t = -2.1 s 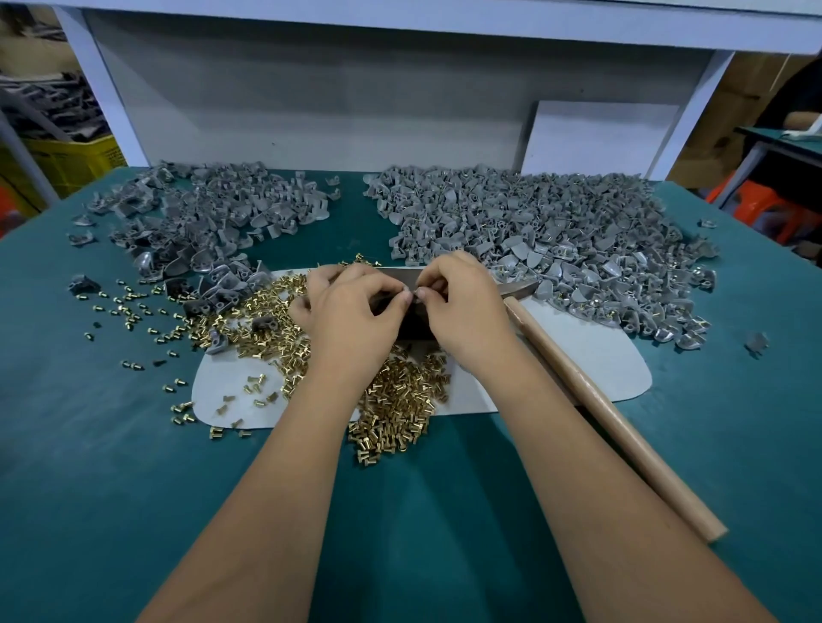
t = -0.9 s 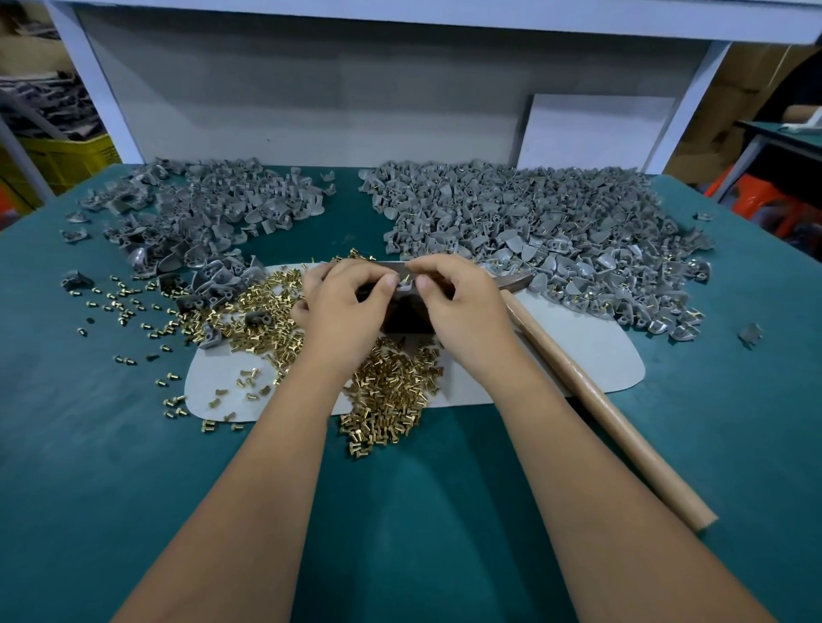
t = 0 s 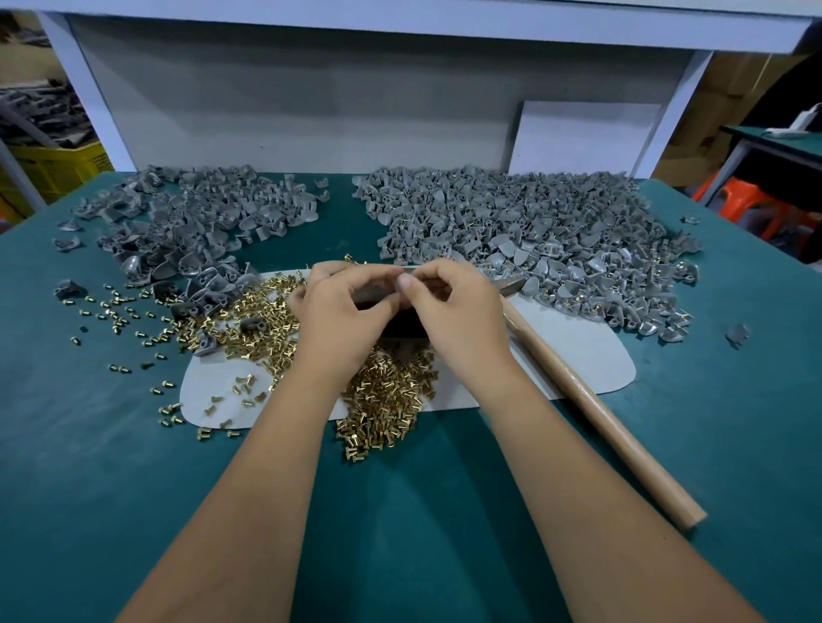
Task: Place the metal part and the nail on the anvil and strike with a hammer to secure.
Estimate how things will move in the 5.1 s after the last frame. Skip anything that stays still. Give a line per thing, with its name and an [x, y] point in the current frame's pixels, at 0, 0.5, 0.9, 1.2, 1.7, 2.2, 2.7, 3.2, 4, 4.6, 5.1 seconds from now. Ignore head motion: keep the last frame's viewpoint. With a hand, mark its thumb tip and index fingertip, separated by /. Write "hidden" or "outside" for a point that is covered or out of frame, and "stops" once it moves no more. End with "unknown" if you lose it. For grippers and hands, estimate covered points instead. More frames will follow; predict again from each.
wooden-handled hammer: [581, 393] [586, 380] [555, 358] [533, 355] [548, 361] [536, 371] [566, 368] [593, 386] [588, 392] stops
left hand: [403, 292]/[406, 263] [394, 289]/[389, 266] [399, 289]/[393, 268] [398, 289]/[394, 271] [394, 289]/[388, 275] [393, 289]/[384, 275] [385, 276]/[390, 271] [355, 265]/[367, 257] [374, 284]/[381, 278] [384, 283]/[392, 282] [388, 279]/[396, 274]
right hand: [407, 273]/[406, 282] [524, 329]/[541, 310] [492, 318]/[490, 234] [470, 331]/[461, 247] [480, 320]/[480, 241] [471, 329]/[456, 252] [511, 314]/[499, 248] [543, 332]/[546, 324] [378, 373]/[380, 372] [443, 300]/[441, 293] [390, 278]/[389, 277]

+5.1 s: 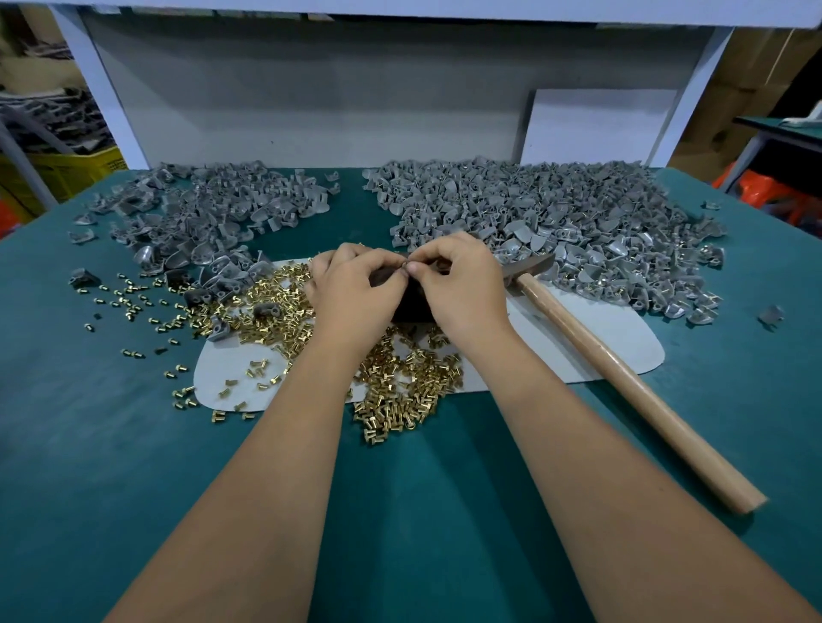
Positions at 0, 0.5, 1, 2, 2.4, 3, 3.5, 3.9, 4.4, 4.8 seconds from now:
wooden-handled hammer: [618, 374] [618, 374] [618, 374] [618, 374] [618, 374] [618, 374] [617, 360] [599, 310] [573, 297] [568, 285]
right hand: [406, 261]/[404, 259] [415, 260]/[409, 255] [422, 259]/[412, 259] [457, 254]/[426, 246] [419, 262]/[416, 267] [415, 261]/[413, 267] [538, 286]/[559, 292] [531, 256]/[548, 240] [485, 251]/[464, 200] [493, 233]/[478, 175]

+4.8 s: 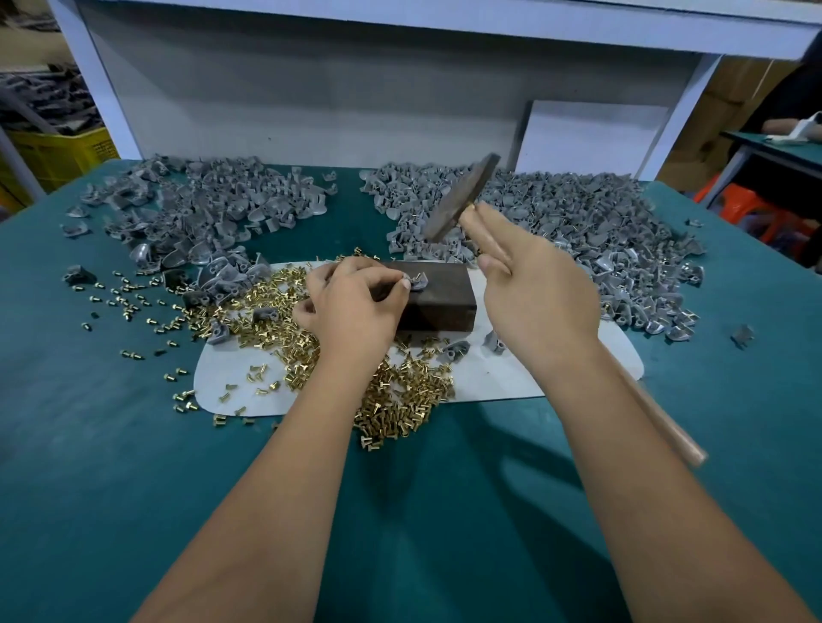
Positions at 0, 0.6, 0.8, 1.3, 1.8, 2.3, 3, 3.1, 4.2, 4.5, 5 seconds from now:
wooden-handled hammer: [560, 315] [584, 375] [577, 375] stops
right hand: [490, 252]/[478, 196] [506, 285]/[514, 285] [421, 262]/[418, 260] [416, 274]/[411, 275] [421, 272]/[416, 278] [420, 273]/[416, 278] [418, 274]/[415, 275] [420, 274]/[414, 276] [418, 263]/[414, 276] [420, 267]/[415, 276] [421, 271]/[414, 279]

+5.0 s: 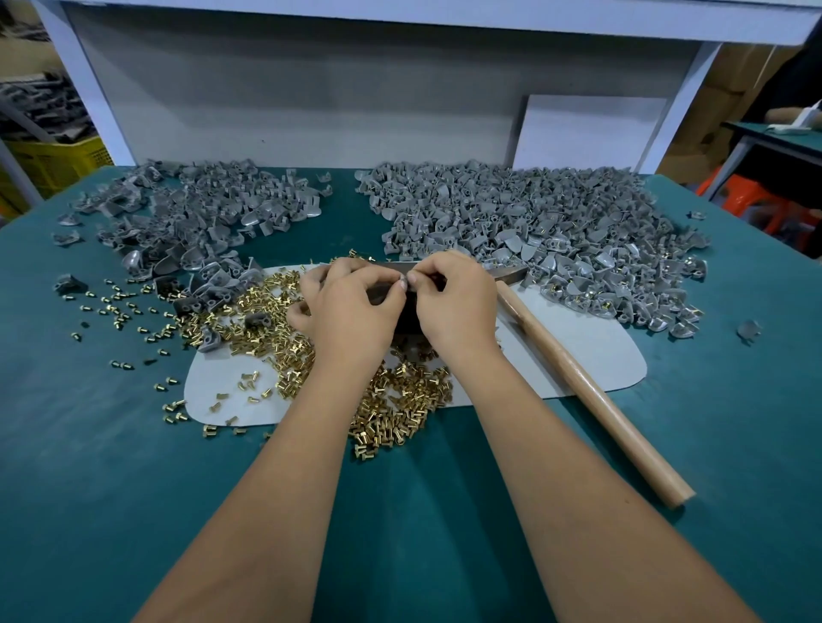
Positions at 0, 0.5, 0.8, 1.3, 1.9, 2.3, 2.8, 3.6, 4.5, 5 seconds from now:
wooden-handled hammer: [575, 378] [575, 378] [575, 378] [575, 378] [575, 378] [581, 373] [584, 321] [561, 319] [573, 335] [597, 367]
right hand: [415, 271]/[408, 280] [417, 274]/[410, 281] [418, 274]/[409, 283] [419, 261]/[413, 284] [435, 244]/[410, 249] [515, 301]/[538, 297] [522, 272]/[522, 251] [487, 270]/[455, 209] [523, 278]/[519, 235] [535, 314]/[528, 309]

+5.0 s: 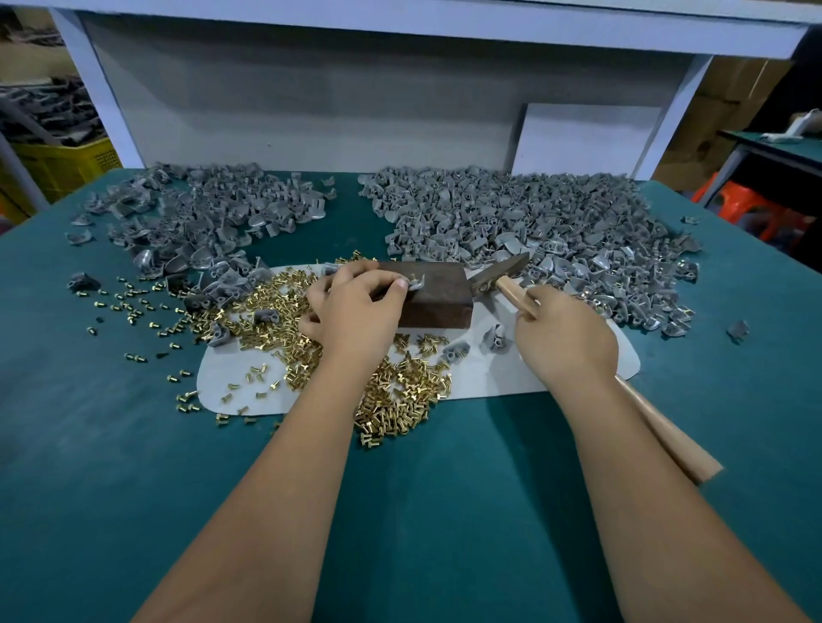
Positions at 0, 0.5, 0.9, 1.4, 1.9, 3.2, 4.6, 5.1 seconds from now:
small gray metal part: hidden hidden hidden hidden hidden [376, 278] [404, 289] [412, 293]
left hand: [404, 273]/[410, 283] [420, 276]/[424, 281] [418, 271]/[422, 268] [377, 271]/[395, 257] [250, 311]/[275, 315] [373, 271]/[372, 268] [393, 294]/[398, 254] [409, 298]/[409, 258]
right hand: [533, 313]/[526, 308] [471, 286]/[477, 248] [419, 286]/[424, 280] [422, 276]/[440, 227] [336, 355]/[334, 335] [351, 357]/[360, 350] [422, 287]/[406, 257] [430, 290]/[401, 245]

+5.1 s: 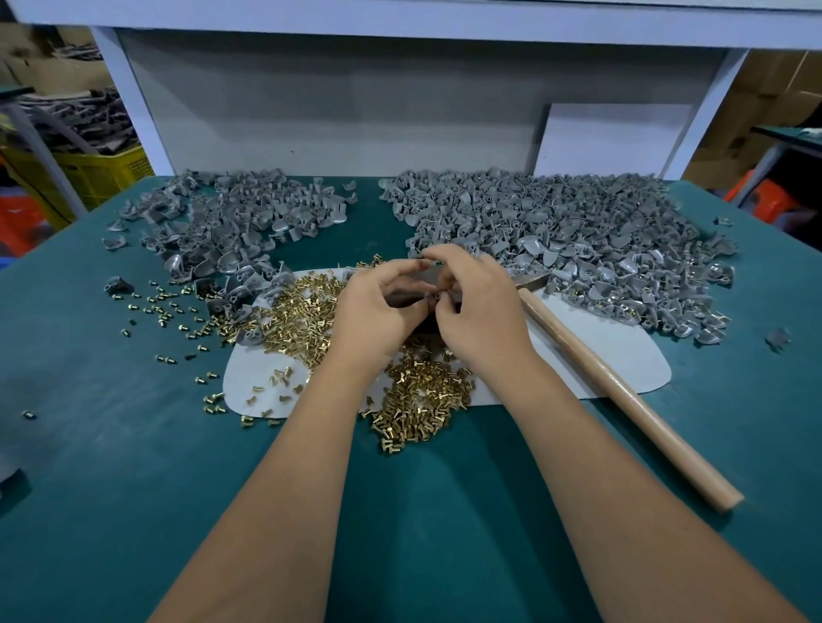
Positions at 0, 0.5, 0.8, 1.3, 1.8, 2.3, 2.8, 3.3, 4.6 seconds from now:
wooden-handled hammer: [610, 382] [610, 382] [610, 382] [610, 382] [610, 382] [610, 382] [610, 382] [610, 382] [603, 328]
left hand: [430, 303]/[430, 263] [430, 299]/[424, 261] [433, 300]/[428, 261] [428, 293]/[426, 270] [426, 285]/[428, 281] [426, 283]/[425, 280] [424, 284]/[425, 281] stops
right hand: [451, 295]/[423, 250] [445, 292]/[425, 232] [439, 288]/[432, 231] [438, 285]/[432, 286] [438, 284]/[431, 291] [437, 286]/[433, 291] [437, 280]/[435, 290] [453, 271]/[439, 281] [554, 295]/[545, 246]

